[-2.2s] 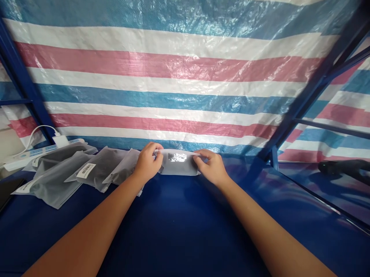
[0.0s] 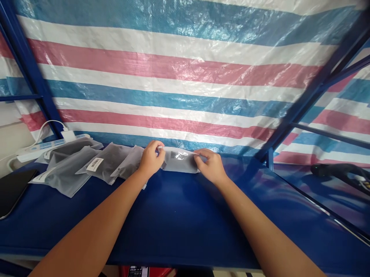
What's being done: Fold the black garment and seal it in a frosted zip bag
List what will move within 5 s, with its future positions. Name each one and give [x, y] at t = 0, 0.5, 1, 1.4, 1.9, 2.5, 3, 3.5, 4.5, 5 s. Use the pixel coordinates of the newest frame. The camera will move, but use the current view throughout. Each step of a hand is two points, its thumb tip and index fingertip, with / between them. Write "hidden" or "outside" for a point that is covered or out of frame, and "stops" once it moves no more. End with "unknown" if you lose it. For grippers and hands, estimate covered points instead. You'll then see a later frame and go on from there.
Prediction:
frosted zip bag: [180, 161] [180, 161] [180, 161] [181, 157] [186, 160] [186, 165] [186, 166] [186, 161] stops
left hand: [162, 150]/[164, 148] [161, 150]/[164, 149] [160, 150]/[163, 149] [162, 148]/[162, 148] [170, 153]/[169, 155] [179, 159]/[181, 162] [179, 159]/[180, 164] [169, 152]/[169, 156] [165, 150]/[168, 148] [169, 154]/[173, 153]
right hand: [198, 157]/[192, 155] [198, 157]/[192, 155] [199, 155]/[194, 153] [201, 152]/[197, 149] [205, 151]/[203, 148] [183, 161]/[178, 159] [185, 161]/[181, 160] [200, 153]/[197, 152] [207, 153]/[204, 149] [201, 157]/[198, 155]

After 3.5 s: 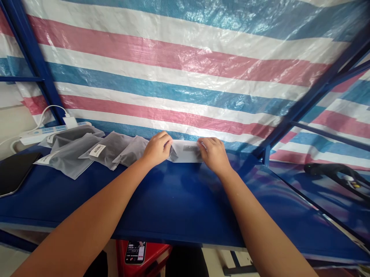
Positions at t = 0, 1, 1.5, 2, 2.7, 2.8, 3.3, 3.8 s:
left hand: [171, 142]/[171, 146] [166, 141]/[170, 138] [170, 144]/[174, 144] [169, 144]/[171, 145] [183, 147]/[187, 146] [184, 150]/[189, 148] [175, 146]/[180, 144] [170, 148]/[177, 146]
right hand: [200, 145]/[197, 144] [207, 145]/[205, 141] [201, 149]/[198, 147] [207, 144]/[205, 147] [193, 150]/[193, 149] [195, 149]/[194, 148] [203, 148]/[200, 146] [209, 148]/[204, 146]

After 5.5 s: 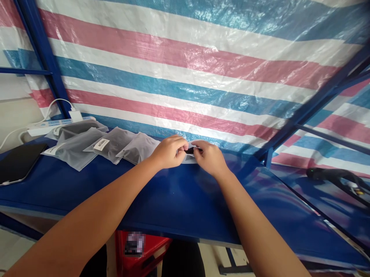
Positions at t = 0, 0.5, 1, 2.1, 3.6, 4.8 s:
frosted zip bag: [189, 156] [188, 156] [192, 153] [183, 152] [176, 150] [178, 151]
black garment: [190, 151] [193, 159] [198, 157] [201, 141] [210, 146] [207, 146]
left hand: [180, 150]/[186, 152] [171, 155]/[181, 153] [175, 149]/[184, 144] [165, 126]/[169, 140] [178, 153]/[176, 152] [182, 164]/[181, 157]
right hand: [199, 150]/[191, 145] [195, 164]/[188, 158] [195, 159]/[191, 155] [190, 146]/[189, 146] [214, 139]/[213, 139] [211, 139]/[210, 140]

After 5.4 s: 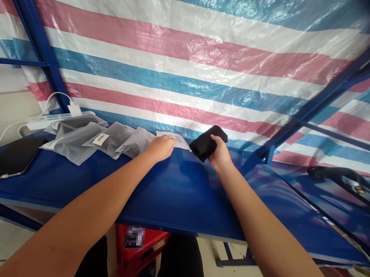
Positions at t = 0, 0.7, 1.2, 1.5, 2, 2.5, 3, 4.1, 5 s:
black garment: [208, 143] [197, 147] [199, 147] [201, 147] [201, 147] [199, 150] [196, 151] [201, 147] [194, 149]
left hand: [173, 145]/[174, 148] [179, 148]/[180, 151] [178, 145]/[176, 152] [177, 145]/[177, 148] [179, 152]/[182, 154] unknown
right hand: [211, 136]/[211, 137] [201, 139]/[194, 139] [201, 139]/[196, 140] [203, 139]/[198, 139] [204, 139]/[198, 140] [201, 142]/[195, 144] [197, 144]/[191, 144] [205, 139]/[199, 139] [202, 134]/[191, 140]

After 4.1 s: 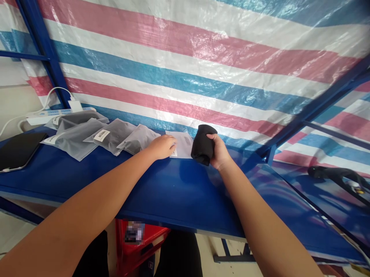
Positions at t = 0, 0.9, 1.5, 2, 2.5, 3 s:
black garment: [203, 145] [196, 147] [198, 147] [190, 148] [196, 141] [195, 148]
left hand: [176, 146]/[177, 148] [187, 134]/[187, 135] [184, 131]/[182, 133] [186, 136]/[185, 136] [182, 130]/[181, 130] [174, 140]/[168, 132]
right hand: [207, 136]/[201, 136] [204, 132]/[193, 138] [209, 134]/[195, 141] [198, 143]/[194, 144] [205, 140]/[203, 138] [217, 139]/[217, 135]

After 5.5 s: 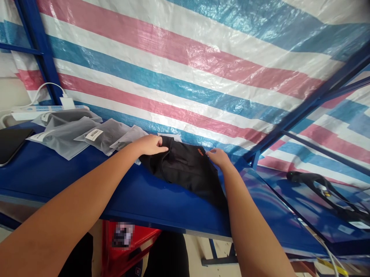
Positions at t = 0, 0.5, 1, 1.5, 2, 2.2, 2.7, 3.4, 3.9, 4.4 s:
black garment: [186, 167] [186, 167] [188, 168] [186, 164] [189, 161] [190, 163] [192, 166] [192, 167] [190, 159] [190, 156]
left hand: [169, 150]/[162, 149] [172, 156]/[163, 150] [168, 158]/[166, 149] [159, 132]/[162, 130] [154, 126]/[157, 120] [153, 132]/[159, 129] [164, 149]/[167, 152] [167, 145]/[165, 148] [163, 131]/[163, 134] [163, 130]/[162, 132]

